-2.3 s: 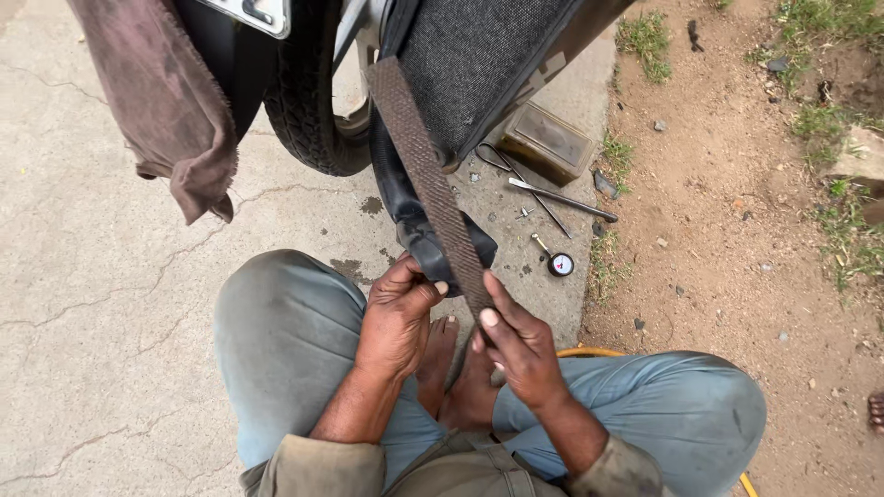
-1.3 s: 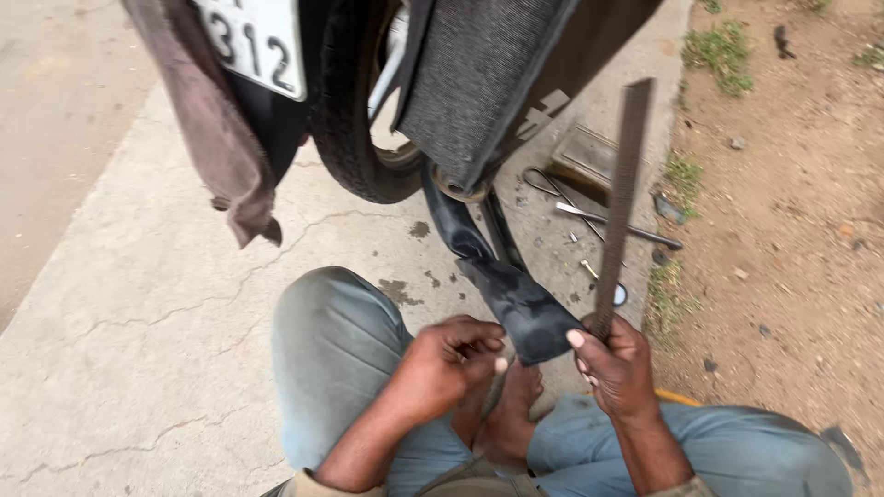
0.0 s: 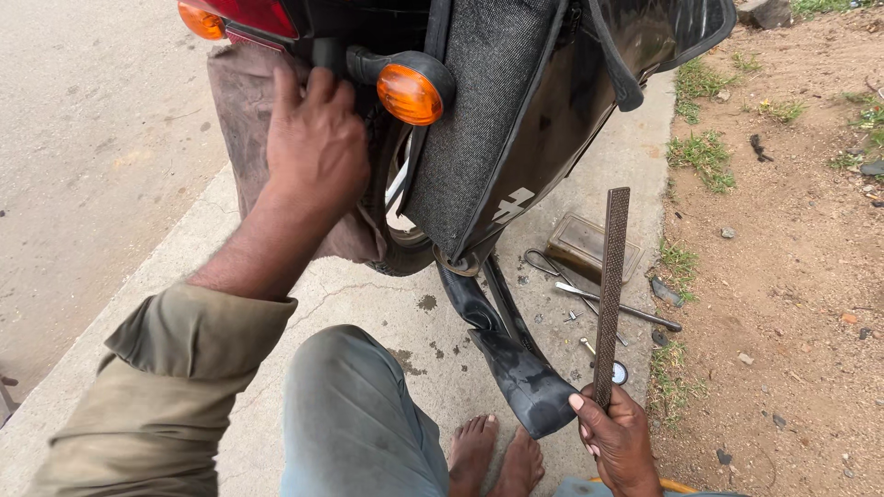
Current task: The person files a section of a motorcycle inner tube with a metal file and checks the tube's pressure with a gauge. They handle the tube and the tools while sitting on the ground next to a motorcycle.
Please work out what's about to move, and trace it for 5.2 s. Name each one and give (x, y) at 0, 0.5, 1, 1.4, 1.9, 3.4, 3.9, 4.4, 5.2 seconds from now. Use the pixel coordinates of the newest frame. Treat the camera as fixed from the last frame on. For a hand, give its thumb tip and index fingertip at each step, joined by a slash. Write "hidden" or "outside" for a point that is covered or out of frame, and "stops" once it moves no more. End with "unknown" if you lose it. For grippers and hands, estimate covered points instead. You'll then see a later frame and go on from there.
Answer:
flat metal file: (610, 304) (610, 303) (621, 298) (613, 278) (586, 445) (597, 289) (572, 297) (695, 386) (614, 289)
black rubber inner tube: (514, 362) (512, 361) (512, 360) (510, 336) (522, 319) (526, 326) (512, 319) (518, 323) (534, 316)
dusty pinkish-brown rag: (269, 145) (274, 143) (382, 224) stops
left hand: (356, 145)/(337, 129) (366, 227)/(365, 177) (512, 466)/(504, 411) (503, 359)/(524, 373) (541, 378)/(547, 353) (559, 380)/(569, 365) (551, 376)/(559, 360) (506, 330)/(526, 336) (574, 331)/(572, 357)
right hand: (577, 400)/(582, 399) (574, 401)/(579, 400) (572, 400)/(578, 403) (569, 381)/(572, 377) outside (590, 407)/(606, 376) (579, 407)/(593, 377) (672, 438)/(668, 420) (604, 370)/(624, 336)

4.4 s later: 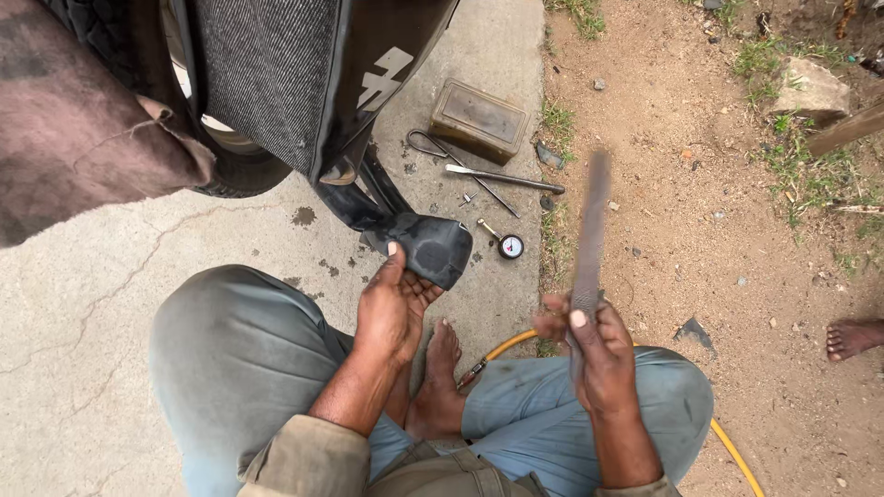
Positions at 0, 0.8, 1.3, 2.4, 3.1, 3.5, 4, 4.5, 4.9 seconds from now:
flat metal file: (588, 262) (508, 180) (526, 225) (523, 179) (499, 234) (500, 161) (519, 166) (521, 195) (524, 295)
black rubber inner tube: (412, 237) (428, 227) (436, 215) (436, 217) (431, 214) (426, 215) (439, 212) (436, 218) (445, 215)
left hand: (400, 249)/(423, 250) (474, 235)/(475, 264) (480, 213)/(475, 248) (480, 219)/(479, 254) (473, 215)/(489, 244) (476, 215)/(480, 245) (474, 213)/(476, 252) (485, 228)/(481, 259) (488, 223)/(483, 251)
right hand: (574, 316)/(567, 297) (509, 269)/(522, 228) (527, 308)/(539, 269) (522, 286)/(533, 247) (507, 319)/(516, 281) (509, 279)/(520, 243) (514, 287)/(527, 250) (517, 290)/(530, 253) (529, 359)/(537, 322)

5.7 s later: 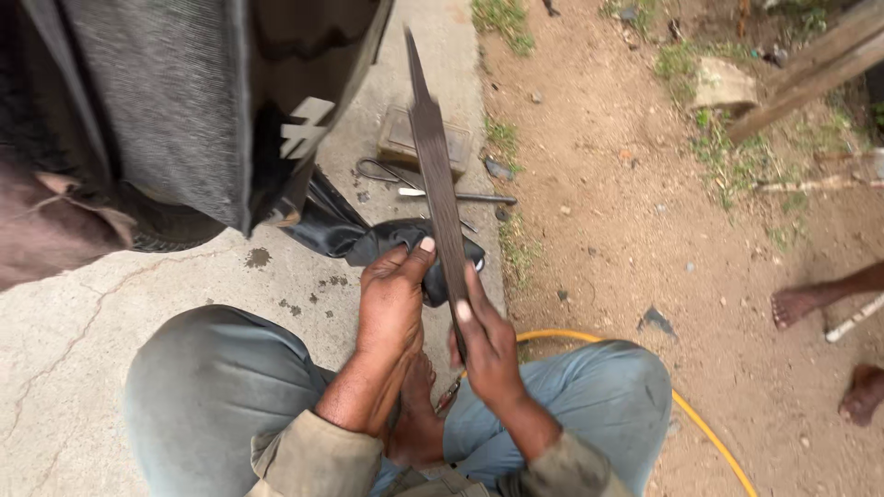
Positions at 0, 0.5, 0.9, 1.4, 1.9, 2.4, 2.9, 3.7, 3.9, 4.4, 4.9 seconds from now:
flat metal file: (443, 218) (418, 188) (457, 227) (517, 318) (645, 282) (527, 257) (467, 326) (479, 182) (526, 241) (504, 288) (486, 299)
black rubber inner tube: (384, 242) (372, 233) (377, 239) (378, 234) (378, 249) (378, 259) (385, 256) (388, 258) (380, 258) stops
left hand: (429, 242)/(427, 267) (415, 240)/(420, 263) (409, 233)/(409, 271) (384, 234)/(406, 245) (412, 282)/(408, 260) (422, 304)/(414, 262) (444, 307)/(445, 291) (436, 304)/(436, 277) (426, 309)/(423, 271) (412, 302)/(410, 270) (419, 311)/(412, 277)
right hand: (467, 319)/(473, 277) (451, 299)/(455, 259) (474, 312)/(479, 272) (514, 361)/(510, 355) (630, 303)/(599, 279) (517, 347)/(500, 330) (495, 376)/(495, 339) (485, 263)/(500, 226) (499, 290)/(499, 294) (485, 284)/(500, 297) (473, 271)/(480, 272)

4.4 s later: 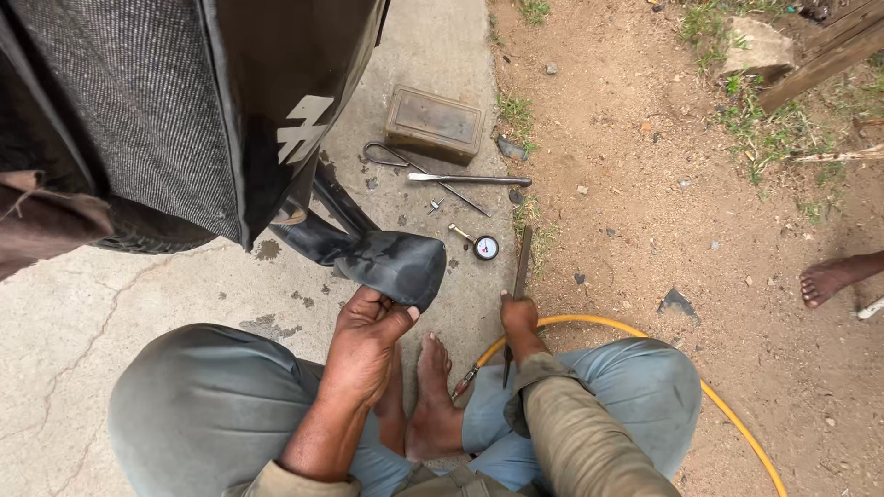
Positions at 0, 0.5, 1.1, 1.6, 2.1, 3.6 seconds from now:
flat metal file: (519, 290) (498, 303) (477, 271) (477, 271) (477, 271) hidden
black rubber inner tube: (380, 258) (380, 259) (380, 271) (368, 274) (365, 278) (363, 288)
left hand: (417, 311)/(416, 277) (425, 320)/(418, 284) (417, 328)/(408, 280) (408, 328)/(407, 293) (401, 336)/(400, 300) (402, 348)/(405, 309)
right hand: (500, 284)/(516, 297) (487, 270)/(495, 271) (424, 258)/(430, 270) (421, 254)/(428, 271) (413, 258)/(422, 276) (411, 264)/(420, 282)

